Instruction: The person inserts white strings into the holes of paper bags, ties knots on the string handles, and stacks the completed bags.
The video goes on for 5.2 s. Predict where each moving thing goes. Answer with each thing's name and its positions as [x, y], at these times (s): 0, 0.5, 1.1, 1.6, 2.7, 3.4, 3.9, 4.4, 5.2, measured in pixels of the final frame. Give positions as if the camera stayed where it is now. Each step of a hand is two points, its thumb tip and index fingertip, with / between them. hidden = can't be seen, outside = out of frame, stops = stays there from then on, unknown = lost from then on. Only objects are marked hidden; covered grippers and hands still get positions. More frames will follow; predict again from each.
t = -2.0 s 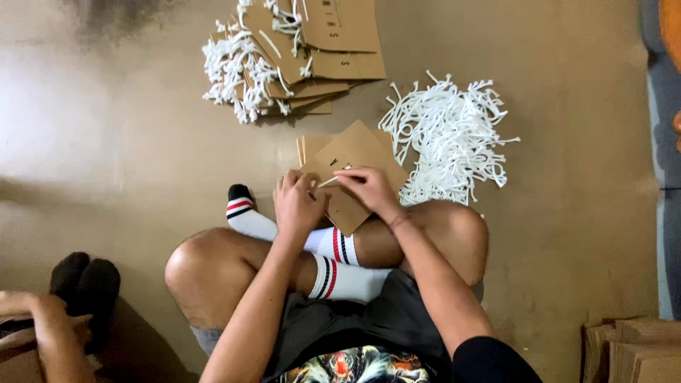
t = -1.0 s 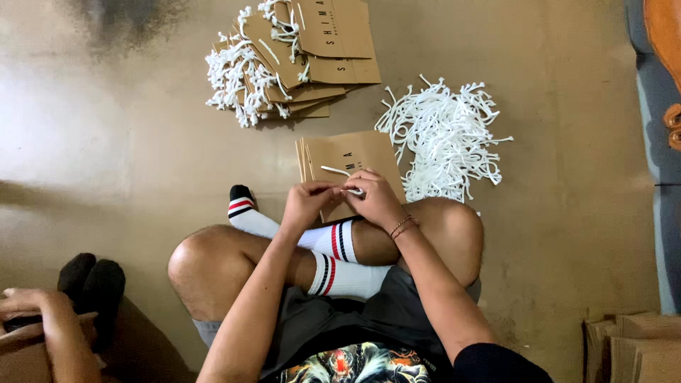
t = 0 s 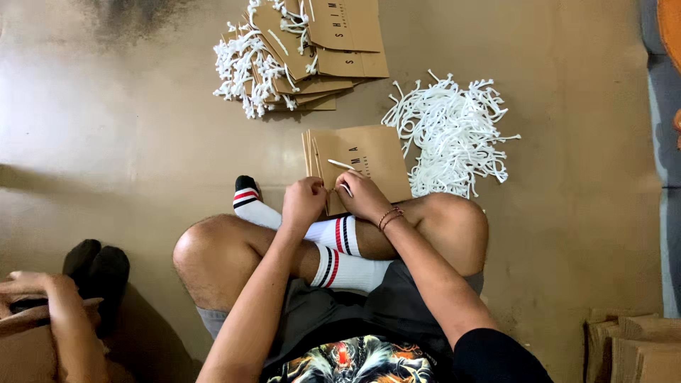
brown SHIMA paper bag: [361, 169] [363, 168] [364, 165] [368, 161] [368, 158] [370, 158] [360, 164] [361, 164] [355, 169]
white string handle: [349, 173] [350, 172] [352, 171] [347, 168] [339, 174] [342, 172] [338, 178] [328, 171] [304, 151]
left hand: [323, 189]/[323, 185] [324, 191]/[327, 187] [333, 194]/[329, 195] [318, 184]/[326, 185] [343, 186]/[344, 183] [345, 184]/[347, 179] [343, 184]/[341, 181] [329, 187]/[326, 177] [319, 183]/[315, 178]
right hand: [339, 187]/[338, 187] [334, 192]/[335, 192] [344, 192]/[336, 179] [345, 184]/[337, 177] [343, 183]/[342, 178] [350, 178]/[349, 175] [350, 175]/[348, 177] [397, 160]/[407, 149] [411, 150]/[407, 147]

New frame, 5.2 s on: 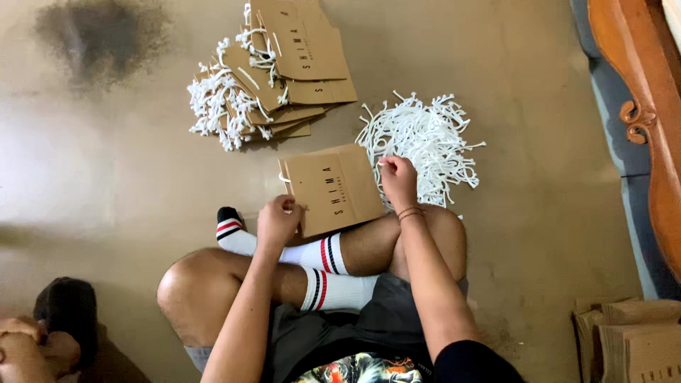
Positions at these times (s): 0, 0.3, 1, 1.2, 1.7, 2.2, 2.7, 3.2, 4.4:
brown SHIMA paper bag: [334, 189] [334, 187] [334, 187] [334, 187] [334, 187] [334, 188] [347, 190] [349, 188] [342, 188]
white string handle: [283, 177] [287, 179] [287, 179] [287, 179] [287, 179] [285, 179] [291, 187] [290, 188] hidden
white string handle: [383, 163] [338, 194] [348, 189] [355, 195] [353, 190] [360, 189] [360, 189] [358, 189] [325, 198]
left hand: [301, 206]/[296, 201] [330, 200]/[330, 184] [314, 205]/[319, 196] [322, 205]/[329, 198] [315, 203]/[307, 190] [304, 202]/[293, 189] [323, 209]/[315, 187] [318, 197]/[315, 189] [310, 195]/[310, 186]
right hand: [385, 166]/[381, 163] [338, 199]/[331, 190] [335, 209]/[327, 186] [323, 207]/[323, 190] [316, 203]/[316, 198] [319, 191]/[320, 190] [320, 188]/[321, 188] [319, 196]/[315, 198] [332, 190]/[323, 188]

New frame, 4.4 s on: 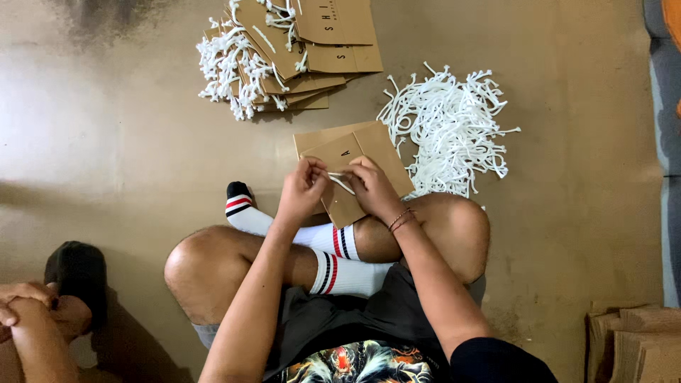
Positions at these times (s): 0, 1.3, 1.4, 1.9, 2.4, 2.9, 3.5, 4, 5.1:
white string handle: [340, 182] [336, 177] [334, 177] [330, 181] [347, 156] [382, 156] [350, 178] [351, 179] [346, 175]
left hand: [324, 178]/[324, 167] [340, 183]/[340, 177] [338, 180]/[338, 176] [327, 197]/[313, 178] [321, 184]/[305, 158] [321, 186]/[311, 166] [340, 189]/[343, 187] [339, 198]/[338, 190] [335, 192]/[336, 183]
right hand: [348, 174]/[338, 171] [345, 175]/[343, 173] [345, 174]/[343, 174] [341, 177]/[338, 174] [363, 169]/[358, 158] [438, 143]/[439, 138] [341, 204]/[338, 202] [342, 200]/[341, 189] [348, 195]/[336, 184]

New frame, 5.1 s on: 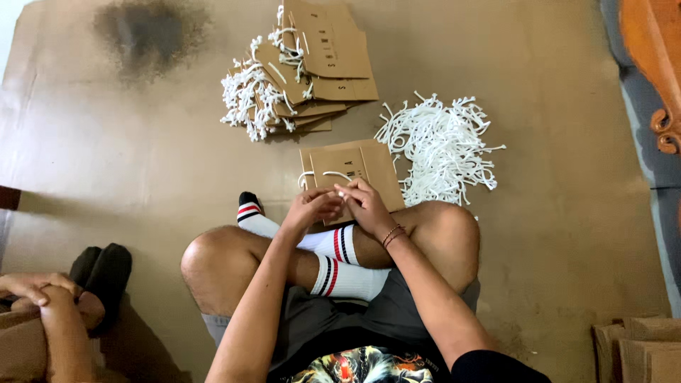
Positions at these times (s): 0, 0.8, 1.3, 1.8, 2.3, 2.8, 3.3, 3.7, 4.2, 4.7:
white string handle: [344, 181] [344, 182] [349, 181] [349, 179] [347, 179] [343, 179] [311, 180] [331, 188] stops
left hand: [334, 195]/[336, 189] [331, 201]/[324, 190] [323, 203]/[323, 197] [329, 202]/[331, 199] [333, 205]/[328, 207] [331, 205]/[329, 208] [289, 175]/[290, 167] [332, 203]/[337, 189] [337, 201]/[339, 198] [335, 192]/[340, 189]
right hand: [345, 198]/[335, 188] [333, 200]/[332, 199] [337, 203]/[336, 202] [339, 202]/[336, 202] [342, 204]/[335, 201] [338, 207]/[329, 198] [338, 206]/[329, 195] [335, 197]/[335, 190] [337, 200]/[332, 191] [339, 193]/[337, 187]

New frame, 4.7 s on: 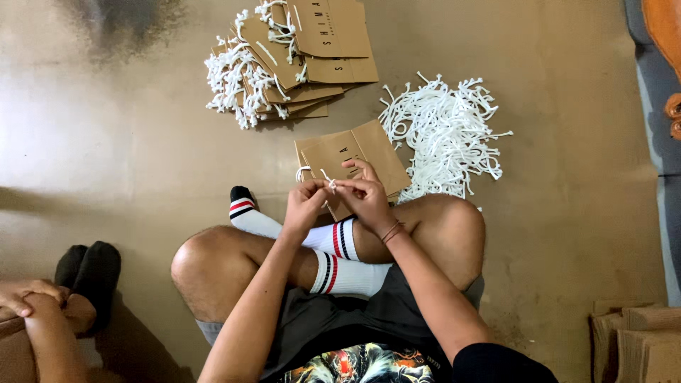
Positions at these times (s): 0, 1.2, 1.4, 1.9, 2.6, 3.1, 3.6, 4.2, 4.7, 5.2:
brown SHIMA paper bag: [359, 168] [355, 167] [356, 166] [363, 169] [364, 169] [359, 161] [304, 34] stops
white string handle: [301, 171] [301, 174] [303, 173] [308, 171] [309, 168] [319, 146] hidden hidden hidden hidden
white string handle: [331, 182] [323, 186] [327, 196] [337, 208] [339, 211] [335, 159] [275, 34] stops
white string handle: hidden hidden hidden hidden hidden hidden hidden [395, 156] [369, 179] [367, 185]
left hand: [333, 189]/[338, 185] [313, 194]/[303, 188] [321, 183]/[316, 171] [288, 169]/[286, 169] [336, 198]/[335, 205] [325, 198]/[319, 168] [313, 166]/[293, 152] [318, 193]/[312, 174] [332, 173]/[339, 181] [336, 187]/[328, 174]
right hand: [337, 189]/[334, 183] [325, 203]/[335, 194] [336, 199]/[339, 188] [344, 199]/[332, 194] [339, 197]/[341, 195] [372, 164]/[370, 160] [402, 156]/[403, 160] [386, 152]/[381, 148] [347, 179]/[339, 177] [340, 189]/[338, 184]

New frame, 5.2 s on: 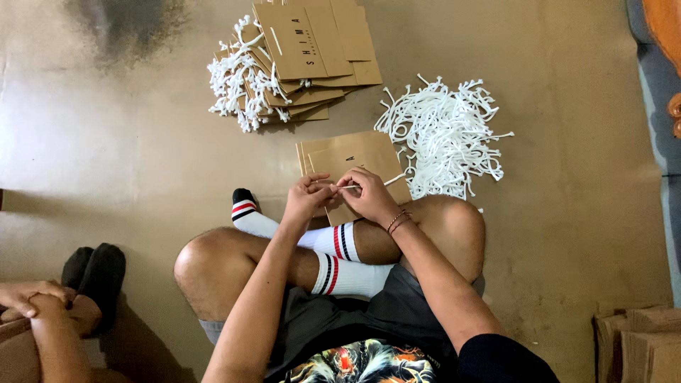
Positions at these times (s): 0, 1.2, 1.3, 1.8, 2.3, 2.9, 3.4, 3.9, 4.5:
white string handle: [367, 186] [360, 199] [359, 198] [360, 199] [365, 205] [378, 192] [380, 193] [337, 176] [338, 178]
left hand: [336, 188]/[329, 176] [326, 190]/[320, 173] [327, 191]/[322, 174] [328, 182]/[324, 175] [330, 183]/[327, 172] [328, 180]/[323, 181] [330, 181]/[327, 181] [333, 176]/[343, 166] [327, 170]/[325, 164]
right hand: [341, 190]/[338, 185] [339, 175]/[338, 175] [338, 173]/[339, 172] [337, 172]/[338, 171] [338, 181]/[332, 177] [335, 182]/[330, 176] [336, 182]/[332, 175] [338, 176]/[333, 148] [342, 179]/[332, 177]

